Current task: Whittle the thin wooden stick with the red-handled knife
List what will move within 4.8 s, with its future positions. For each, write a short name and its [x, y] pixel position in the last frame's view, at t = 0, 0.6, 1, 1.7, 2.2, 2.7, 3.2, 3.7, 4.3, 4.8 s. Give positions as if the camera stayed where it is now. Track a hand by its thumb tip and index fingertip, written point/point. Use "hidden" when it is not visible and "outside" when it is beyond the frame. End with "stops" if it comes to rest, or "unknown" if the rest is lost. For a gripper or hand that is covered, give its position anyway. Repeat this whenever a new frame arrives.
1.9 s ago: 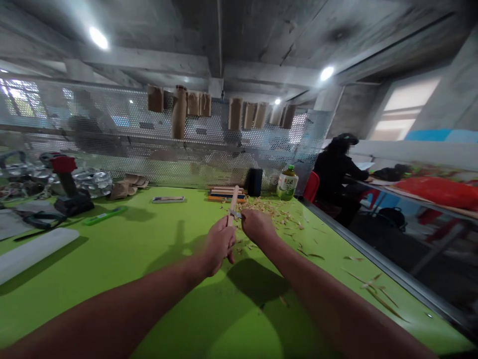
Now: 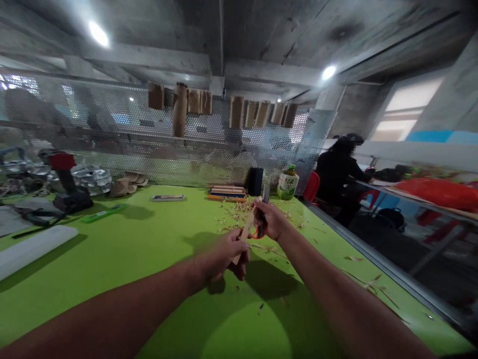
thin wooden stick: [245, 231] [228, 210] [231, 211] [240, 224] [246, 230] [229, 211] [235, 219] [241, 222] [229, 214] [234, 221]
red-handled knife: [262, 216] [233, 222] [236, 218] [253, 207] [267, 213] [247, 212] [245, 210] [256, 203] [237, 219] [244, 209]
left hand: [252, 249]/[254, 240] [234, 228]/[231, 225] [236, 230]/[232, 225] [248, 247]/[246, 230] [249, 245]/[254, 242] [235, 224]/[236, 215] [240, 231]/[243, 220] [249, 246]/[249, 226] [235, 227]/[236, 221] [243, 236]/[244, 225]
right hand: [254, 199]/[253, 207] [236, 225]/[236, 228] [239, 219]/[238, 223] [258, 207]/[256, 210] [259, 194]/[253, 201] [244, 211]/[244, 216] [248, 211]/[246, 215] [261, 205]/[259, 207] [241, 220]/[240, 224] [247, 213]/[246, 217]

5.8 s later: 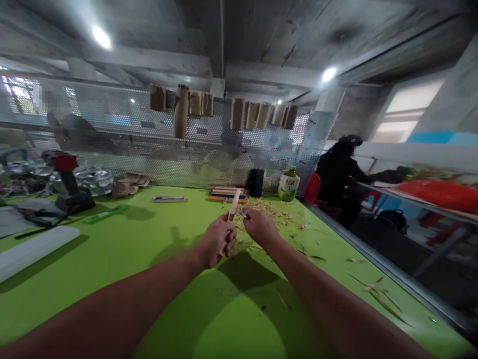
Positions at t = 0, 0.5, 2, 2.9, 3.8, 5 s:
thin wooden stick: [232, 212] [233, 217] [234, 240] [240, 220] [235, 217] [230, 193]
red-handled knife: [245, 215] [243, 213] [257, 221] [257, 219] [242, 214] [270, 211]
left hand: [236, 227]/[238, 220] [241, 229]/[243, 223] [240, 225]/[249, 232] [237, 223]/[240, 230] [242, 238]/[243, 227] [216, 203]/[226, 199]
right hand: [247, 218]/[243, 219] [248, 215]/[247, 218] [251, 205]/[248, 213] [249, 206]/[244, 211] [252, 215]/[249, 218] [262, 197]/[266, 203]

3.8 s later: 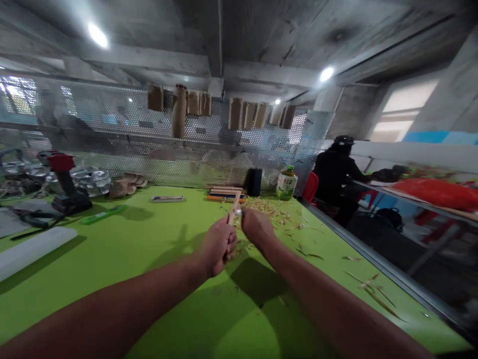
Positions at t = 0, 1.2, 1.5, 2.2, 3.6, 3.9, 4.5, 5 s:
thin wooden stick: [233, 216] [228, 193] [210, 204] [229, 205] [233, 214] [233, 215] [239, 222] [234, 217]
red-handled knife: [240, 213] [268, 211] [246, 223] [240, 219] [240, 219] [239, 220] [250, 209] [254, 212]
left hand: [240, 238]/[241, 226] [214, 203]/[224, 199] [229, 209]/[232, 218] [237, 219]/[234, 219] [236, 228]/[237, 224] [239, 224]/[239, 226] [248, 234]/[250, 226] [236, 228]/[239, 224]
right hand: [250, 214]/[247, 217] [259, 196]/[264, 203] [232, 212]/[238, 219] [242, 222]/[238, 223] [243, 221]/[240, 224] [243, 221]/[242, 225] [256, 209]/[254, 212] [254, 213]/[251, 212]

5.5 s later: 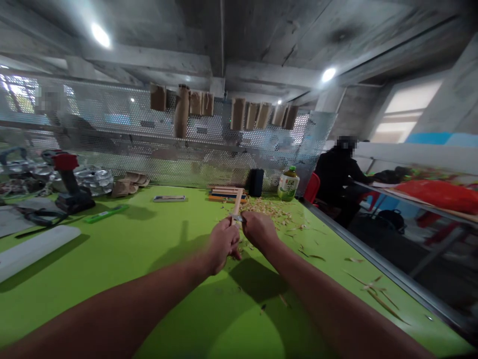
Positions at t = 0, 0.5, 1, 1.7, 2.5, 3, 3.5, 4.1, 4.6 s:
thin wooden stick: [236, 213] [250, 225] [233, 211] [268, 243] [236, 214] [245, 226] [239, 221] [238, 220] [236, 215]
red-handled knife: [242, 219] [275, 207] [239, 220] [241, 219] [243, 217] [254, 211] [262, 207] [246, 211] [244, 215]
left hand: [244, 227]/[244, 227] [254, 240]/[257, 228] [240, 226]/[238, 226] [267, 255]/[269, 242] [243, 229]/[244, 225] [252, 240]/[250, 228] [243, 233]/[247, 225] [247, 235]/[247, 225] [244, 231]/[246, 220]
right hand: [245, 220]/[244, 224] [272, 206]/[269, 207] [242, 222]/[241, 227] [271, 208]/[269, 211] [245, 219]/[244, 222] [256, 210]/[254, 212] [262, 208]/[259, 206] [250, 214]/[249, 218] [246, 217]/[245, 221]

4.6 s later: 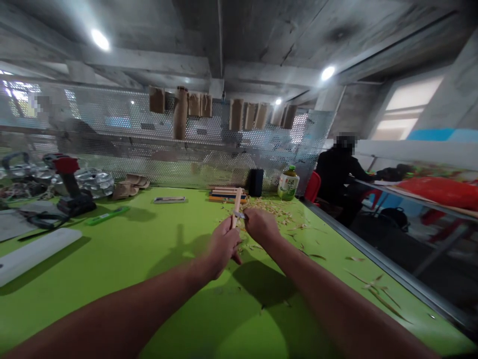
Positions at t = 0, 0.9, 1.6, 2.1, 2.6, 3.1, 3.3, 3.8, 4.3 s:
thin wooden stick: [235, 215] [248, 223] [237, 217] [233, 215] [264, 245] [236, 217] [236, 216] [238, 216] [239, 223]
red-handled knife: [243, 215] hidden [253, 208] [239, 218] [253, 211] [266, 205] [261, 209] [261, 217] [262, 218]
left hand: [243, 231]/[245, 220] [257, 246]/[256, 228] [243, 230]/[246, 223] [240, 223]/[238, 220] [263, 250]/[262, 234] [239, 225]/[241, 213] [241, 226]/[241, 212] [240, 228]/[243, 221] [239, 224]/[242, 227]

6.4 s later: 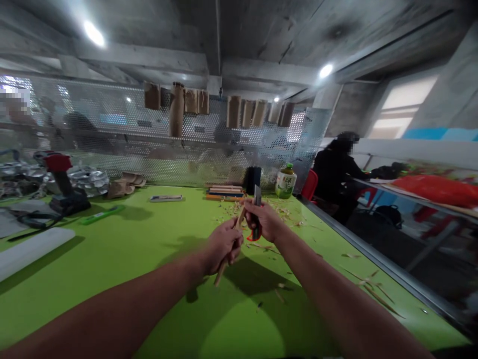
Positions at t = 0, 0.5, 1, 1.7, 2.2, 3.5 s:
thin wooden stick: [232, 242] [224, 233] [250, 262] [225, 234] [228, 241] [229, 240]
red-handled knife: [256, 214] [235, 217] [235, 218] [235, 219] [242, 212] [260, 205]
left hand: [244, 233]/[247, 226] [234, 223]/[233, 225] [256, 243]/[258, 240] [235, 226]/[234, 225] [241, 233]/[243, 227] [242, 231]/[239, 214]
right hand: [245, 204]/[245, 206] [240, 218]/[239, 222] unknown

